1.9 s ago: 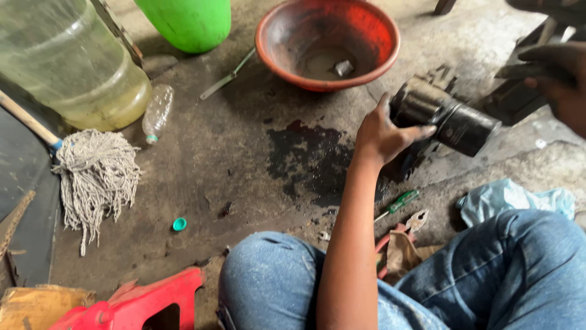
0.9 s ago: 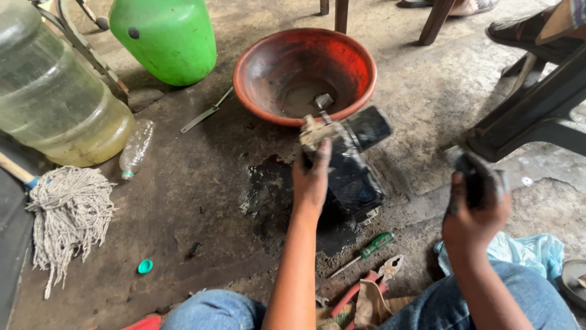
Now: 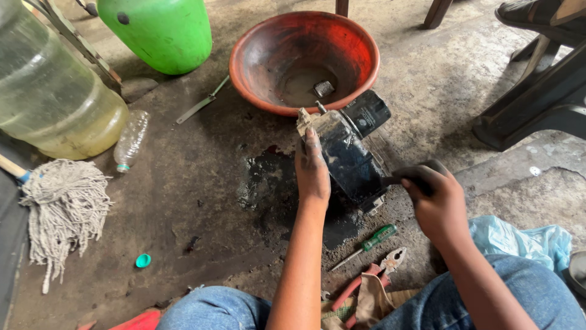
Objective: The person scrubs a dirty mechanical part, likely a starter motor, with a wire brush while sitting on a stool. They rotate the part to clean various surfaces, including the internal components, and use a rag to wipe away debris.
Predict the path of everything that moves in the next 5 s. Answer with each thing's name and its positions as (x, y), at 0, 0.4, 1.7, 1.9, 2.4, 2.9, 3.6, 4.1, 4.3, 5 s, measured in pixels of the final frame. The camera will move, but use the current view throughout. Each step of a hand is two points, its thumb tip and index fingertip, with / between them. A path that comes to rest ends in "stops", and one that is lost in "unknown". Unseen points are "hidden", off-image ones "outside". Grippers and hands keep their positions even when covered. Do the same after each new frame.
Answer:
greasy black engine part with cylindrical filter: (346, 154) (347, 154) (351, 143) (348, 143) (354, 142) (353, 141) (354, 144) stops
small dark scrubbing brush: (403, 180) (403, 165) (381, 159) (380, 168) (372, 172) (364, 176) (401, 177) (384, 185) (388, 192) (392, 183)
left hand: (308, 130)/(305, 125) (312, 128)/(305, 124) (321, 129)/(312, 121) (319, 131)/(319, 121) (323, 128)/(327, 120) (326, 124)/(324, 119) (326, 124)/(329, 122) (327, 129)/(326, 128) (327, 128)/(324, 124) (329, 128)/(321, 123)
right hand: (400, 184)/(394, 174) (401, 169)/(395, 164) (390, 158)/(384, 153) (389, 165)/(380, 163) (384, 171)/(376, 166) (372, 178)/(369, 172) (408, 187)/(392, 169) (385, 201)/(377, 184) (383, 207)/(377, 185) (383, 199)/(377, 176)

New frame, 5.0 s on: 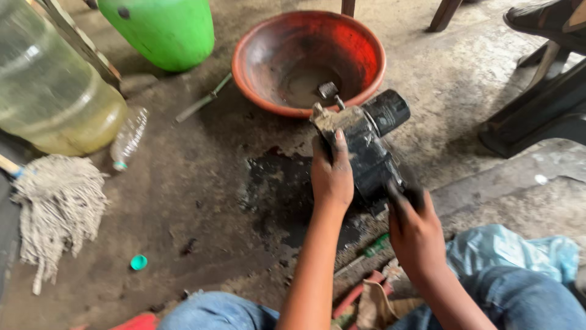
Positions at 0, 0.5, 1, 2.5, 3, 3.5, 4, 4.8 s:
small dark scrubbing brush: (404, 192) (399, 202) (397, 198) (397, 196) (408, 197) (407, 196) (399, 208) (401, 205)
left hand: (339, 132)/(330, 126) (342, 131)/(330, 120) (351, 136)/(339, 128) (351, 131)/(341, 124) (353, 134)/(345, 127) (351, 132)/(343, 126) (351, 131)/(341, 122) (354, 130)/(345, 122)
right hand: (393, 207)/(388, 183) (392, 213)/(384, 192) (386, 209)/(384, 189) (386, 211)/(379, 186) (396, 212)/(394, 191) (404, 203)/(408, 187) (397, 206)/(401, 215) (397, 209)/(401, 212)

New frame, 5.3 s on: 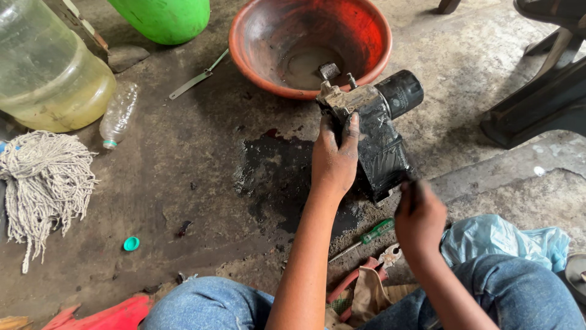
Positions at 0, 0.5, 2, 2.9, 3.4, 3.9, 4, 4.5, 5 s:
small dark scrubbing brush: (410, 185) (413, 185) (404, 189) (402, 177) (404, 184) (387, 188) (406, 173) (387, 182) (378, 171)
right hand: (406, 184)/(408, 192) (410, 182)/(409, 190) (401, 187)/(400, 193) (401, 179)/(405, 192) (401, 185)/(407, 192) (383, 188)/(392, 202) (405, 167)/(415, 183) (384, 179)/(394, 192) (378, 178)/(391, 188)

